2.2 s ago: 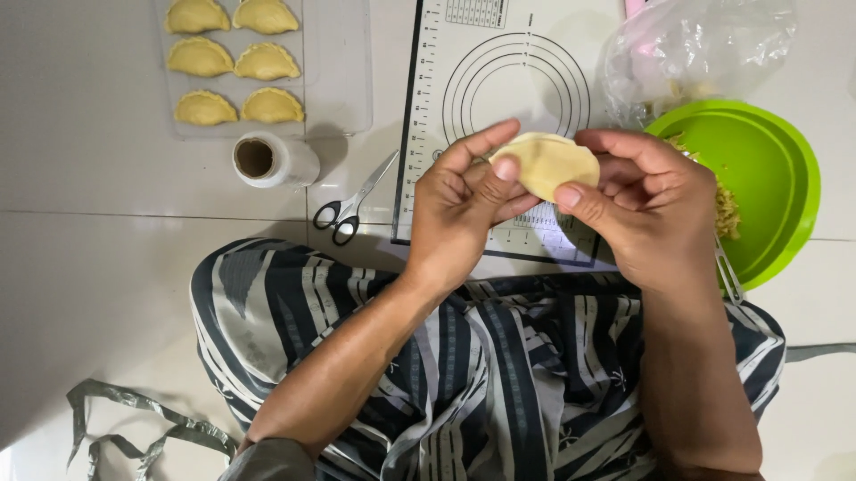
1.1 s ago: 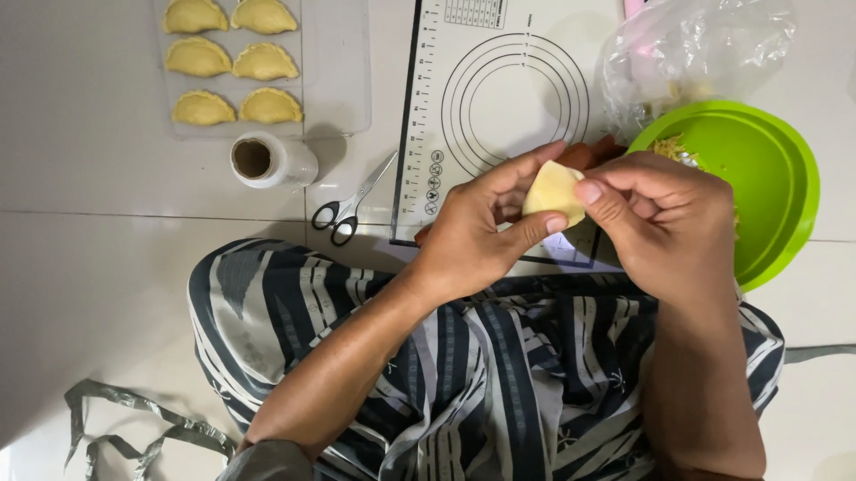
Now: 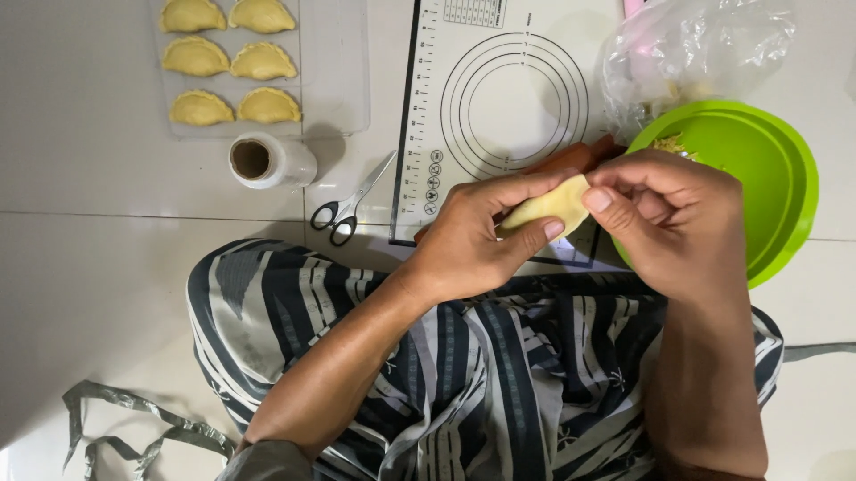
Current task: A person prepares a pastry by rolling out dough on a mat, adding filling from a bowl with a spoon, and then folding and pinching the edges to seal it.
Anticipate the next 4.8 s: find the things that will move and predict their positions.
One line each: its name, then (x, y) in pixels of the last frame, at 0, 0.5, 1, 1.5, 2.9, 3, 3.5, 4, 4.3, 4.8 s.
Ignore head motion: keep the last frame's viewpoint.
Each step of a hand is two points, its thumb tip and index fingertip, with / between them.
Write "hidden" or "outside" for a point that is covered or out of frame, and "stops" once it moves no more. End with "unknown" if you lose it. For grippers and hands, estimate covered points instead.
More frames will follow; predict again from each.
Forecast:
yellow half-moon pastry: (551, 208) (545, 216) (533, 222) (528, 225) (527, 222) (532, 226) (538, 207) (551, 192) (553, 198) (551, 204)
left hand: (561, 227)/(571, 171) (563, 226)/(569, 190) (550, 218)/(553, 219) (548, 222)/(545, 229) (541, 204)/(542, 212) (540, 203)/(543, 205) (539, 193)/(543, 184) (554, 223)/(553, 170) (558, 232)/(557, 166) (561, 238)/(564, 185)
right hand: (587, 190)/(591, 190) (570, 190)/(567, 189) (559, 207)/(558, 200) (562, 202)/(568, 215) (551, 198)/(554, 202) (549, 196)/(552, 202) (562, 202)/(567, 187) (578, 196)/(586, 192) (586, 204)/(587, 183) (582, 194)/(582, 202)

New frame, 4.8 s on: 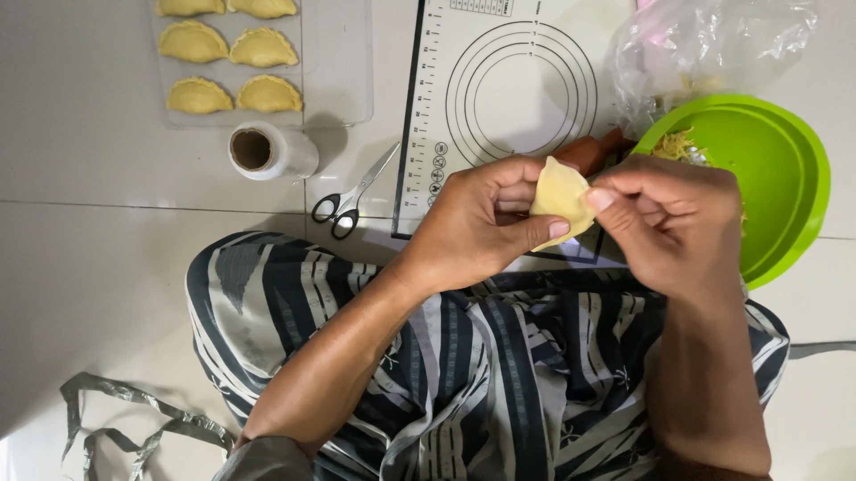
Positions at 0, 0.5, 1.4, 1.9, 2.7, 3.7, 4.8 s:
yellow half-moon pastry: (560, 199) (568, 197) (561, 178) (556, 171) (552, 170) (540, 158) (532, 150)
left hand: (570, 234)/(573, 180) (568, 234)/(576, 174) (568, 229)/(571, 157) (563, 222)/(559, 151) (564, 219)/(557, 150) (555, 209)/(541, 140) (546, 201)/(528, 130)
right hand: (593, 189)/(592, 198) (600, 183)/(597, 180) (596, 194)/(604, 196) (592, 199)/(595, 193) (586, 190)/(598, 205) (566, 208)/(568, 209) (570, 211)/(570, 203)

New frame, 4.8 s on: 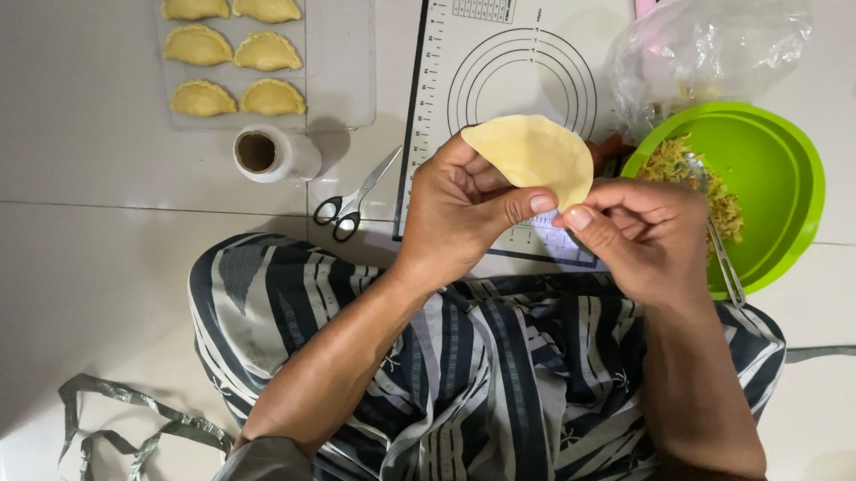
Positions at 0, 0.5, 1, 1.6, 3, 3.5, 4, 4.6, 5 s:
yellow half-moon pastry: (535, 155) (556, 173) (577, 184) (570, 178) (557, 215) (555, 210) (559, 222) (548, 227) (543, 229)
left hand: (550, 206)/(532, 136) (552, 200)/(552, 130) (565, 222)/(564, 162) (571, 225)/(562, 153) (568, 227)/(577, 189) (570, 226)/(576, 171) (573, 239)/(571, 205) (570, 239)/(573, 217) (570, 232)/(572, 226)
right hand: (572, 215)/(572, 207) (602, 194)/(602, 197) (612, 184)/(617, 181) (583, 198)/(606, 150) (582, 203)/(586, 213) (582, 206)/(589, 217) (591, 205)/(597, 212) (582, 214)/(585, 214) (575, 209)/(575, 215)

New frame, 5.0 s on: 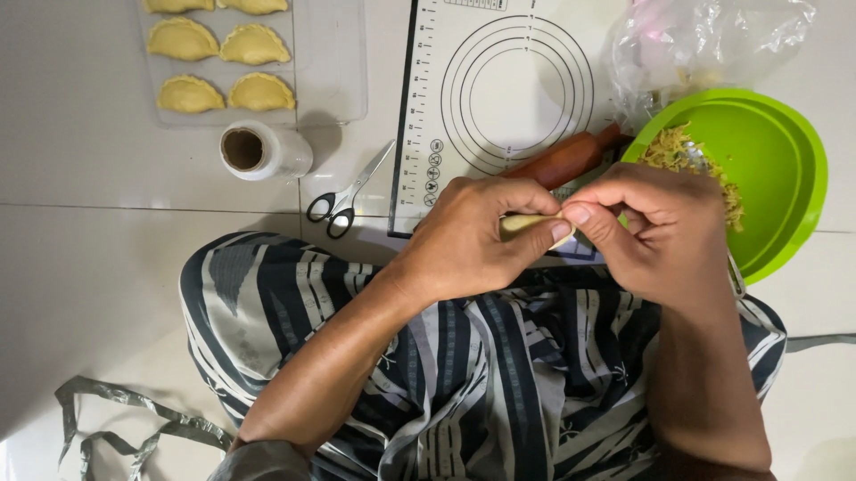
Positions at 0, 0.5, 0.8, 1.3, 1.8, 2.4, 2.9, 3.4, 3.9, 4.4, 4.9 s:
yellow half-moon pastry: (538, 224) (534, 222) (528, 221) (526, 224) (527, 217) (517, 212) (525, 217) (528, 211) (529, 215) (535, 202) (538, 208)
left hand: (565, 227)/(568, 221) (558, 220)/(560, 223) (549, 223)/(543, 230) (547, 224)/(548, 232) (545, 217)/(550, 212) (537, 202)/(536, 208) (535, 198)/(547, 187) (545, 210)/(552, 205) (551, 213)/(550, 210) (537, 190)/(547, 182) (548, 192)/(553, 172)
right hand: (570, 204)/(570, 209) (568, 203)/(569, 215) (563, 212)/(559, 208) (561, 213)/(560, 212) (559, 200)/(567, 193) (551, 192)/(547, 197) (557, 216)/(539, 189) (562, 206)/(561, 195) (577, 196)/(571, 206) (556, 196)/(550, 185) (567, 231)/(553, 181)

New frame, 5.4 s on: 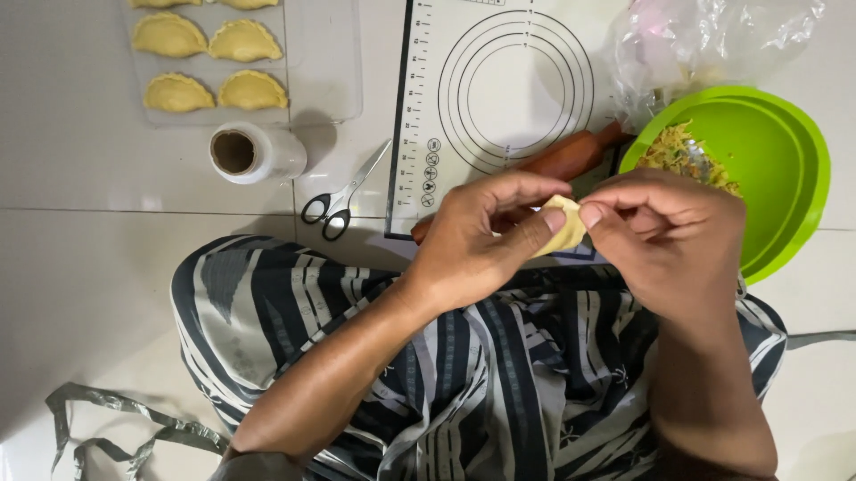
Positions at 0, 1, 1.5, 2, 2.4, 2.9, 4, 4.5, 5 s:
yellow half-moon pastry: (560, 223) (541, 200) (533, 199) (555, 216) (549, 214) (526, 199) (539, 208) (534, 201) (534, 197)
left hand: (563, 220)/(570, 194) (547, 205)/(555, 205) (538, 194)/(549, 178) (565, 218)/(570, 207) (565, 219)/(569, 210) (534, 193)/(544, 177) (559, 212)/(562, 189) (549, 205)/(546, 173) (551, 203)/(541, 167)
right hand: (582, 201)/(582, 203) (564, 186)/(568, 194) (544, 233)/(539, 186) (577, 208)/(577, 201) (572, 207)/(577, 214) (545, 223)/(546, 183) (567, 204)/(570, 206) (566, 195)/(566, 202) (573, 186)/(570, 205)

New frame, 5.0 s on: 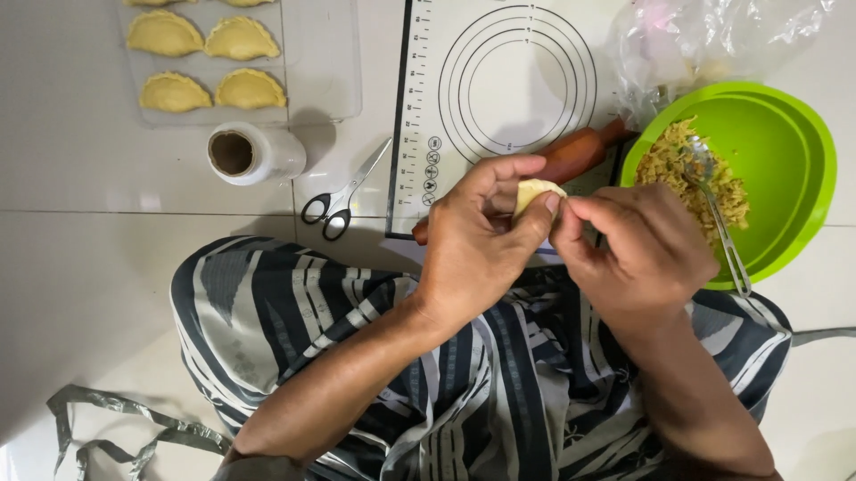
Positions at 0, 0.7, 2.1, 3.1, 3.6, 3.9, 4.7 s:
yellow half-moon pastry: (536, 196) (540, 199) (516, 190) (542, 207) (534, 209) (533, 209) (524, 199)
left hand: (554, 202)/(543, 166) (559, 210)/(530, 135) (537, 191)/(500, 140) (567, 218)/(535, 149) (558, 217)/(522, 143) (561, 218)/(522, 143) (564, 214)/(515, 136)
right hand: (576, 186)/(573, 205) (572, 209)/(584, 206) (552, 219)/(550, 196) (583, 210)/(579, 193) (576, 212)/(575, 212) (576, 205)/(577, 210) (562, 208)/(574, 198)

